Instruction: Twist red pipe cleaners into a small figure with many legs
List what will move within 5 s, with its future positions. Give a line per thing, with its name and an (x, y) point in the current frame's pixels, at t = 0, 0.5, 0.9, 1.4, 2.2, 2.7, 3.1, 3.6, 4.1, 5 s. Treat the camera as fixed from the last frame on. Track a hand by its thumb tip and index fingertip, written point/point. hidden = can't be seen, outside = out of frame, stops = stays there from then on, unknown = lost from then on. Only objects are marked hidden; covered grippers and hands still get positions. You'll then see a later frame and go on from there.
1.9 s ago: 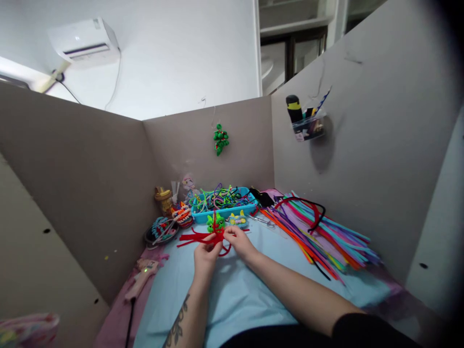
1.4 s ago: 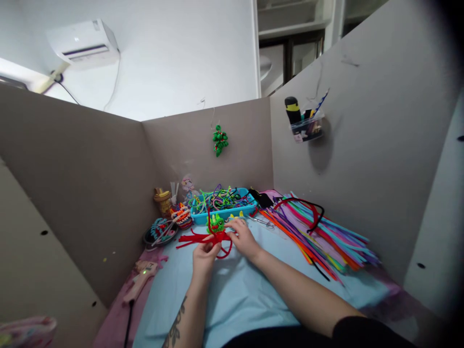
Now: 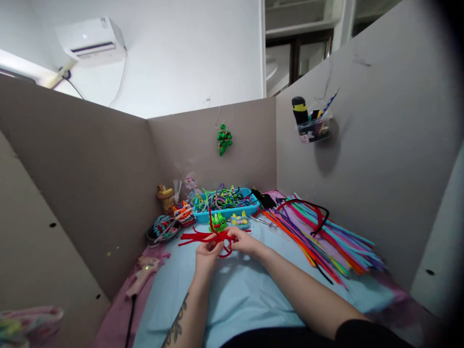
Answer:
left hand: (223, 242)/(217, 236) (221, 241)/(215, 237) (220, 241)/(214, 235) (222, 241)/(218, 234) (226, 246)/(223, 238) (220, 240)/(215, 234) (223, 241)/(218, 236) (226, 244)/(222, 238) (225, 243)/(221, 240) (227, 245)/(223, 243)
right hand: (228, 247)/(228, 243) (227, 240)/(228, 242) (223, 245)/(223, 250) (227, 237)/(225, 236) unknown

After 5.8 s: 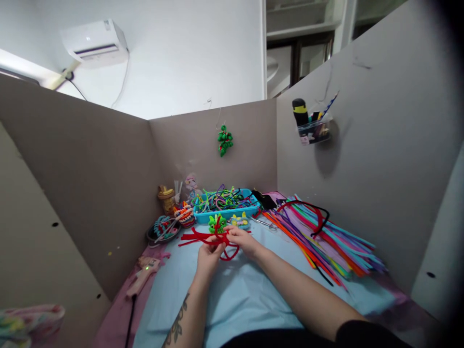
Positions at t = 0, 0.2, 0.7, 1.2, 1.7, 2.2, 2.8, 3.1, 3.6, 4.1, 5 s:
red pipe cleaner figure: (223, 240) (223, 236) (219, 236) (216, 232) (233, 258) (232, 257) (232, 258) (233, 260) (234, 261) (232, 261) (230, 257)
left hand: (225, 243)/(222, 239) (218, 239)/(213, 236) (223, 242)/(216, 235) (216, 239)/(210, 231) (222, 240)/(225, 241) (224, 242)/(223, 250) (223, 242)/(222, 247) (223, 244)/(222, 252) (226, 245)/(224, 253) (224, 245)/(223, 252) (220, 241)/(219, 249)
right hand: (225, 235)/(230, 242) (226, 230)/(228, 239) (224, 235)/(228, 240) (226, 233)/(229, 236) (229, 238)/(234, 243) (228, 237)/(232, 242) (228, 238)/(231, 242) (227, 242)/(230, 247) (228, 245)/(231, 250) (224, 244)/(230, 248) (225, 241)/(226, 242)

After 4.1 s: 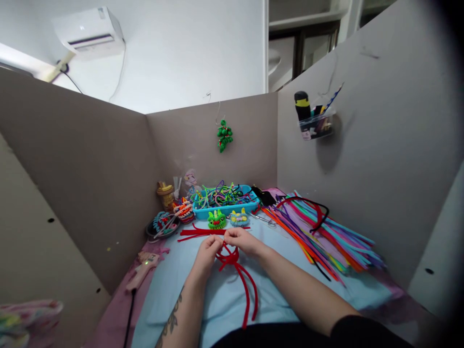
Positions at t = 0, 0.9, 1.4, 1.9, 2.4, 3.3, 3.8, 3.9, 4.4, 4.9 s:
left hand: (223, 241)/(221, 248) (219, 237)/(218, 245) (219, 238)/(219, 245) (220, 238)/(220, 245) (219, 236)/(222, 244) (221, 236)/(222, 239) (222, 240)/(220, 232) (220, 239)/(218, 232) (221, 238)/(218, 235) (220, 237)/(213, 235)

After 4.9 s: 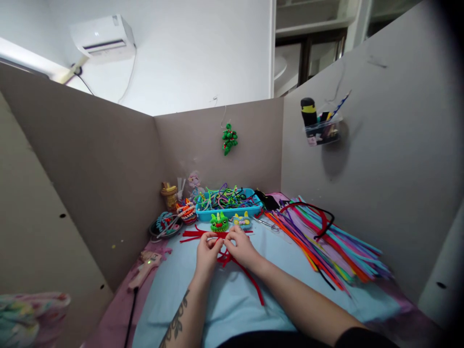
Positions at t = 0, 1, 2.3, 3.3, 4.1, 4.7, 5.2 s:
red pipe cleaner figure: (226, 257) (229, 259) (227, 262) (227, 267) (227, 235) (221, 231) (219, 230)
left hand: (223, 239)/(216, 237) (222, 241)/(219, 235) (224, 243)/(218, 239) (225, 243)/(218, 241) (216, 236)/(218, 232) stops
right hand: (226, 240)/(227, 246) (228, 243)/(229, 248) (227, 244)/(228, 243) (229, 250)/(232, 252) (234, 229)/(232, 225) (231, 231)/(231, 231) (230, 231)/(229, 231)

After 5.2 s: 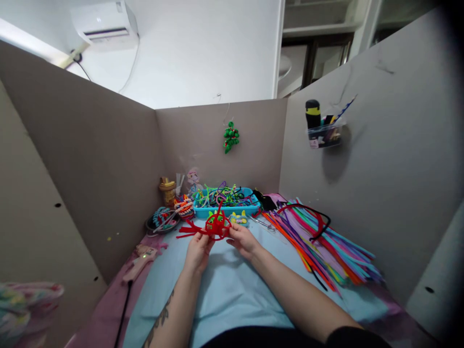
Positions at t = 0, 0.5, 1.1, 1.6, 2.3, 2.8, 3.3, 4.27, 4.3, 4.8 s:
left hand: (212, 231)/(211, 227) (212, 232)/(208, 227) (220, 237)/(215, 229) stops
right hand: (227, 228)/(227, 229) (231, 226)/(232, 227) (225, 232)/(226, 231) (224, 234)/(228, 238) (226, 232)/(226, 229) (225, 231)/(223, 230) (225, 233)/(224, 236) (226, 234)/(225, 235) (226, 234)/(225, 235) (223, 236)/(222, 240)

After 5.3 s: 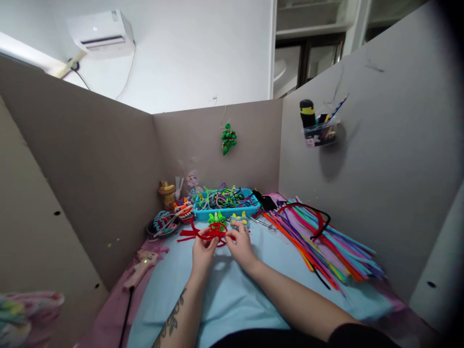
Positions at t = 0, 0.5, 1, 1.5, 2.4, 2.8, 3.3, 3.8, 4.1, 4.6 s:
left hand: (219, 237)/(210, 230) (220, 239)/(212, 231) (218, 237)/(211, 229) (218, 238)/(213, 232) (219, 239)/(215, 234) (223, 242)/(216, 232) (223, 241)/(215, 232) (226, 244)/(220, 233) (222, 241)/(217, 231) (221, 240)/(214, 230)

